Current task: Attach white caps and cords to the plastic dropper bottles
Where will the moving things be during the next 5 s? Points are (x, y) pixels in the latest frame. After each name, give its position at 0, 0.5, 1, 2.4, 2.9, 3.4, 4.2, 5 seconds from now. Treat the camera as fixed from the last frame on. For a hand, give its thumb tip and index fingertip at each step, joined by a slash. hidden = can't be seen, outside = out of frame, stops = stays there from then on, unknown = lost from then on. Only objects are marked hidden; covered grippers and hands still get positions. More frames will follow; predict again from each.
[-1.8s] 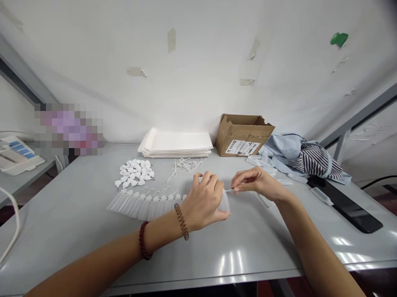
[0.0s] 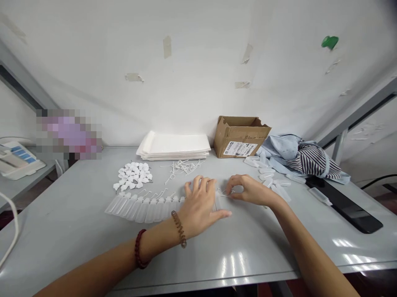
translucent dropper bottle: hidden hidden (265, 174) (207, 195) (206, 193) (203, 194) (202, 190) (202, 191)
white plastic cord: hidden hidden hidden (196, 197) (196, 190) (194, 190) (190, 184) (195, 194)
left hand: (230, 209)/(219, 185) (169, 176)/(169, 179) (170, 175)/(170, 180) (195, 188)/(197, 192) (199, 190)/(200, 188) (198, 187)/(198, 193) (192, 184)/(193, 187) (195, 189)/(190, 200)
right hand: (230, 196)/(227, 197) (260, 169)/(257, 169) (270, 174)/(263, 171) (206, 198)/(203, 192) (207, 196)/(203, 188) (203, 199)/(198, 191) (206, 196)/(202, 187) (208, 196)/(202, 187)

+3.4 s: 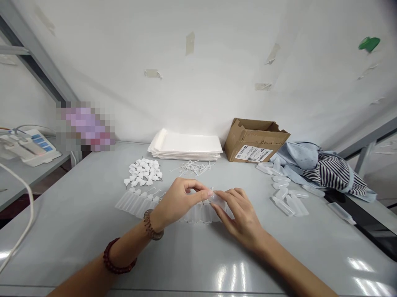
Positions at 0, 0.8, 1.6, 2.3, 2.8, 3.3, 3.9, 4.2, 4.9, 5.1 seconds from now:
translucent dropper bottle: (217, 199) (217, 195) (217, 196) (215, 199) (221, 199) (222, 202) (224, 205) (233, 206) stops
white plastic cord: (208, 194) (205, 187) (210, 199) (201, 206) (216, 214) (225, 205) (234, 196) (242, 193) (239, 196) (238, 195)
left hand: (213, 191)/(212, 197) (207, 187)/(207, 190) (211, 193)/(205, 204) (213, 193)/(210, 211) (210, 195)/(212, 197) (223, 209)/(222, 186) (222, 211)/(229, 192) (237, 217)/(238, 199) (241, 218)/(238, 204) (241, 219)/(237, 202)
right hand: (217, 204)/(213, 195) (220, 201)/(217, 192) (222, 201)/(219, 192) (220, 203)/(213, 194) (222, 204)/(217, 189) (226, 199)/(215, 194) (236, 190)/(236, 192) (249, 191)/(249, 195) (243, 198)/(239, 201) (242, 197)/(239, 202)

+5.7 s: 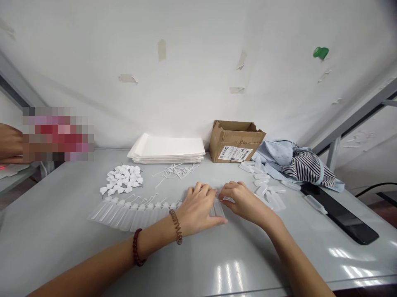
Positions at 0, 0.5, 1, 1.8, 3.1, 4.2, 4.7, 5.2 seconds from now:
translucent dropper bottle: hidden hidden hidden hidden hidden (175, 188) (177, 192) (204, 188)
white plastic cord: hidden hidden hidden hidden (164, 176) (171, 178) (189, 184) (216, 177)
left hand: (228, 220)/(218, 202) (188, 169)/(188, 167) (183, 169)/(186, 167) (182, 169)/(184, 174) (162, 181)/(166, 176) (167, 188)/(170, 186) (175, 191)/(183, 191) (202, 196)/(207, 174)
right hand: (224, 200)/(219, 202) (235, 186)/(228, 189) (259, 174)/(252, 175) (261, 175)/(255, 175) (250, 169)/(240, 166) (172, 190)/(181, 197) (170, 197)/(171, 188) (203, 171)/(200, 173)

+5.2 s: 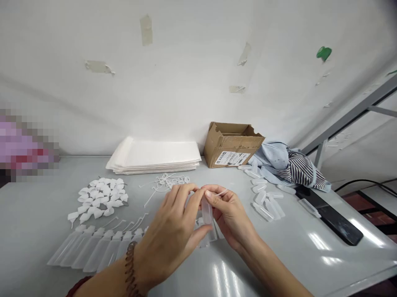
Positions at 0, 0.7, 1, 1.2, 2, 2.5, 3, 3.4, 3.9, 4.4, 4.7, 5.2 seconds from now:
translucent dropper bottle: (207, 210) (233, 224) (228, 222) (227, 223) (229, 226) (230, 224) (230, 224) (230, 224) (230, 224) hidden hidden hidden
translucent dropper bottle: hidden hidden hidden hidden hidden (267, 213) (264, 211) (259, 216) (234, 209) (185, 214) (183, 220) (182, 224)
white plastic cord: (219, 194) (241, 200) (236, 203) (237, 203) (232, 208) (229, 203) stops
white plastic cord: hidden hidden hidden hidden hidden hidden (193, 187) (196, 183) (200, 177) (176, 188) (180, 197) (186, 201)
left hand: (204, 219)/(210, 193) (241, 238)/(230, 215) (232, 232)/(225, 216) (230, 231)/(224, 218) (233, 236)/(225, 224) (195, 185)/(195, 186) (186, 180)/(189, 181) (186, 181)/(186, 184) (189, 184)/(191, 187) (172, 209)/(173, 202) (174, 217)/(175, 211) (176, 224)/(175, 219)
right hand: (205, 191)/(201, 192) (231, 209)/(238, 223) (231, 212)/(232, 215) (230, 211)/(233, 212) (229, 214)/(229, 209) (262, 194)/(267, 204) (269, 215)/(270, 214) (260, 217)/(259, 212) (231, 207)/(229, 198) (192, 218)/(188, 211) (191, 224)/(186, 218) (190, 228)/(184, 224)

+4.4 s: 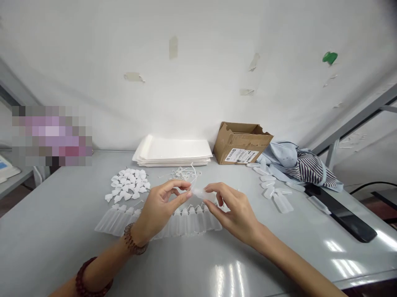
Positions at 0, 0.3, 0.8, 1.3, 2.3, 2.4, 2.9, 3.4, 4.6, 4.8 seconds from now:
translucent dropper bottle: (203, 195) (201, 201) (201, 204) (200, 206) (204, 209) (203, 207) (204, 203) (201, 212) (242, 214) (251, 213)
white plastic cord: (194, 176) (198, 184) (203, 187) (204, 187) (212, 193) (215, 194) (218, 196) (213, 197) (250, 199) (254, 197)
left hand: (192, 192)/(191, 188) (193, 199)/(193, 196) (194, 205)/(193, 202) (192, 201)/(197, 203) (199, 210)/(206, 207) (199, 209)/(205, 206) (195, 217)/(204, 192) (198, 218)/(204, 202) (252, 227)/(238, 208) (259, 223)/(244, 208)
right hand: (208, 200)/(205, 194) (207, 206)/(203, 200) (206, 210)/(202, 205) (203, 212)/(205, 206) (198, 215)/(202, 204) (199, 213)/(206, 198) (201, 210)/(207, 201) (200, 209)/(201, 203) (259, 193)/(260, 199) (262, 190)/(263, 195)

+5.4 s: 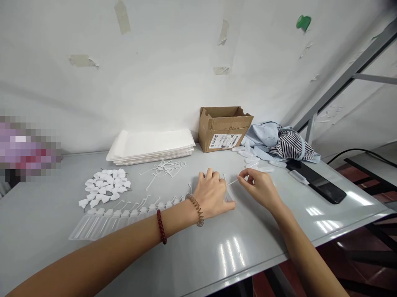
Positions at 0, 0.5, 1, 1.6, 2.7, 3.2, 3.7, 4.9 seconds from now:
translucent dropper bottle: hidden hidden hidden hidden (266, 179) (252, 179) (197, 171) (186, 195)
white plastic cord: hidden hidden hidden hidden hidden (179, 168) (171, 177) (183, 214)
left hand: (235, 202)/(222, 193) (234, 203)/(221, 193) (237, 205)/(221, 192) (170, 167)/(173, 167) (192, 164)/(190, 157) (185, 159)/(184, 162) (179, 167)/(181, 172) (181, 193)/(182, 191)
right hand: (239, 177)/(239, 180) (239, 176)/(238, 175) (235, 179)/(233, 181) (248, 169)/(247, 171) (261, 180)/(264, 179) (256, 183)/(256, 187) (195, 173)/(194, 170) (185, 198)/(177, 193)

